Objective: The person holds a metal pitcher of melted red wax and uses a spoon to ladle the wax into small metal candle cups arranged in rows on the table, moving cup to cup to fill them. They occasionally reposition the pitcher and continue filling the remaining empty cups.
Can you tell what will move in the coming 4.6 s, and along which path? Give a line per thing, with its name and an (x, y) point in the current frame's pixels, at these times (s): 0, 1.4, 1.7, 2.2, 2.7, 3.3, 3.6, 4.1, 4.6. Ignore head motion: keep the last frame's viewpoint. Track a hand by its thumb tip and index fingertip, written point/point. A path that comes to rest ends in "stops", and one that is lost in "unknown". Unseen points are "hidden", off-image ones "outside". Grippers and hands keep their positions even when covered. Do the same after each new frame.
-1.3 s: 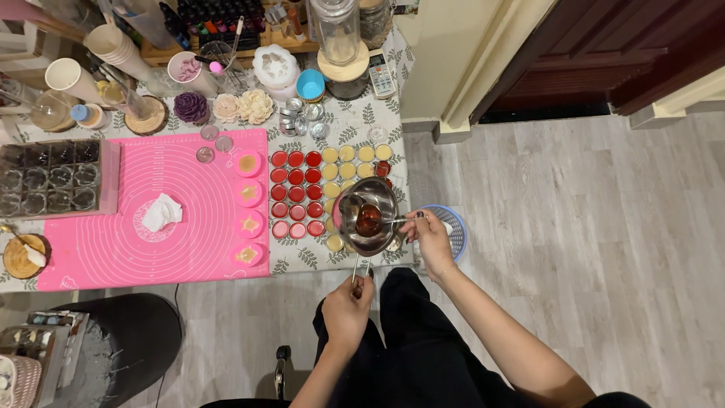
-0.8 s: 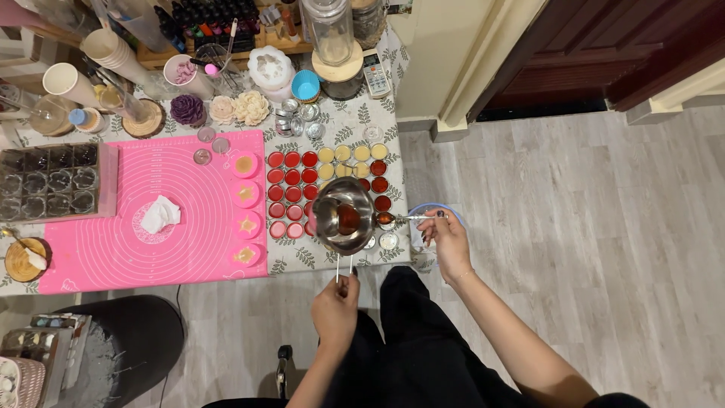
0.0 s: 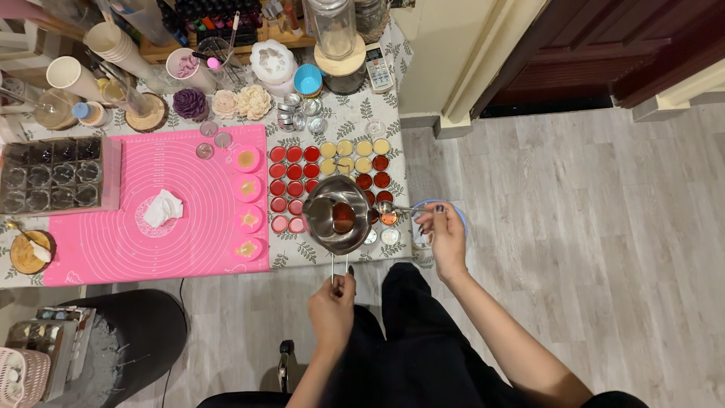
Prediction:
steel wax melting pitcher with wire handle: (339, 215) (329, 215) (329, 214) (328, 214) (329, 213) (329, 213) (326, 225) (333, 238) (331, 240)
small metal spoon: (407, 210) (410, 215) (414, 211) (412, 213) (413, 215) (416, 218) (414, 218) (421, 220) (370, 240)
left hand: (348, 275)/(347, 288) (343, 274)/(343, 285) (342, 274)/(342, 287) (342, 274)/(342, 286) (343, 273)/(343, 287) (343, 277)/(345, 290) (338, 285)/(340, 298) (342, 298)/(342, 313) (340, 301)/(338, 313)
right hand: (438, 210)/(425, 210) (431, 217)/(420, 216) (437, 211)/(426, 211) (435, 215)/(424, 216) (434, 218)/(422, 216) (437, 222)/(426, 219) (438, 221)/(426, 221) (447, 223)/(435, 222) (392, 240)/(380, 239)

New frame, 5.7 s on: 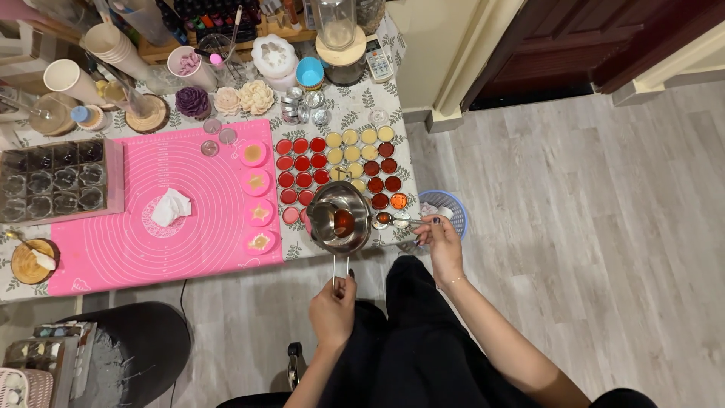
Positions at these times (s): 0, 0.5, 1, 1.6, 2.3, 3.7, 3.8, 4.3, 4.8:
small metal spoon: (406, 220) (399, 221) (374, 216) (394, 219) (402, 217) (402, 220) (401, 221) (374, 211) (376, 220)
right hand: (433, 222)/(422, 220) (419, 232)/(409, 226) (396, 214)/(384, 215) (422, 216)/(410, 216) (425, 217)/(414, 217) (427, 219)/(414, 221) (420, 222)/(410, 223) (399, 208)/(388, 209) (403, 213)/(392, 215)

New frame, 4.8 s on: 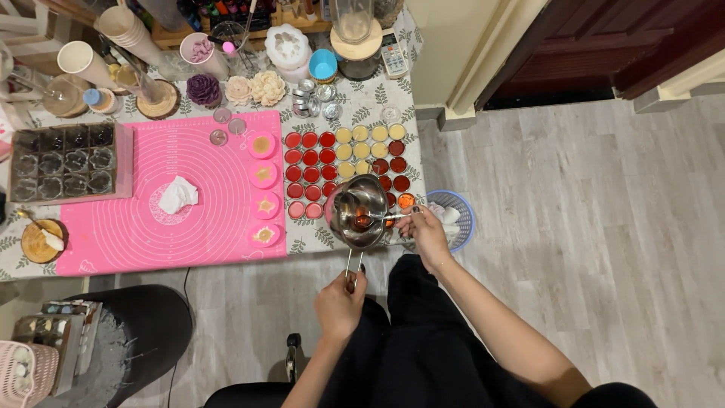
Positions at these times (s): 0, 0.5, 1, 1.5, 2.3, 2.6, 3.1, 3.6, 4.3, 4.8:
steel wax melting pitcher with wire handle: (359, 213) (351, 213) (354, 216) (358, 215) (350, 212) (354, 213) (360, 212) (361, 211) (363, 203) (380, 193)
small metal spoon: (386, 216) (412, 218) (408, 213) (384, 216) (412, 218) (412, 214) (385, 208) (395, 211) (432, 201) (406, 185)
left hand: (361, 273)/(356, 286) (356, 273)/(351, 286) (357, 274)/(351, 287) (360, 275)/(354, 286) (355, 270)/(349, 283) (357, 271)/(351, 281) (359, 273)/(353, 285) (363, 271)/(357, 283) (367, 262)/(361, 273) (381, 252)/(375, 263)
right hand: (414, 211)/(403, 212) (442, 214)/(429, 216) (432, 213)/(419, 213) (409, 209)/(397, 213) (436, 218)/(423, 220) (432, 215)/(420, 216) (410, 202)/(399, 205) (424, 208)/(413, 208) (450, 208)/(440, 205) (429, 181)/(417, 182)

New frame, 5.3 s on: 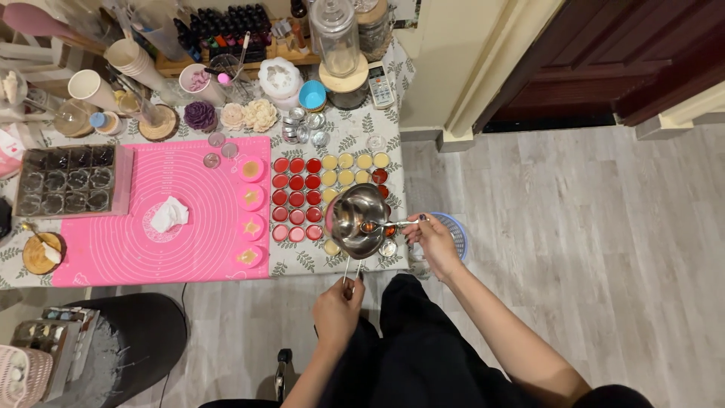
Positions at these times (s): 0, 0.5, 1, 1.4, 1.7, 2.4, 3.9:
steel wax melting pitcher with wire handle: (359, 222) (356, 222) (371, 225) (383, 223) (386, 224) (388, 225) (345, 218)
small metal spoon: (394, 224) (415, 232) (421, 240) (425, 241) (427, 242) (429, 242) (425, 237)
right hand: (421, 220)/(409, 220) (435, 240)/(425, 235) (440, 247)/(429, 242) (443, 248)/(433, 243) (445, 248)/(434, 244) (444, 251)/(435, 246) (455, 241)/(442, 238)

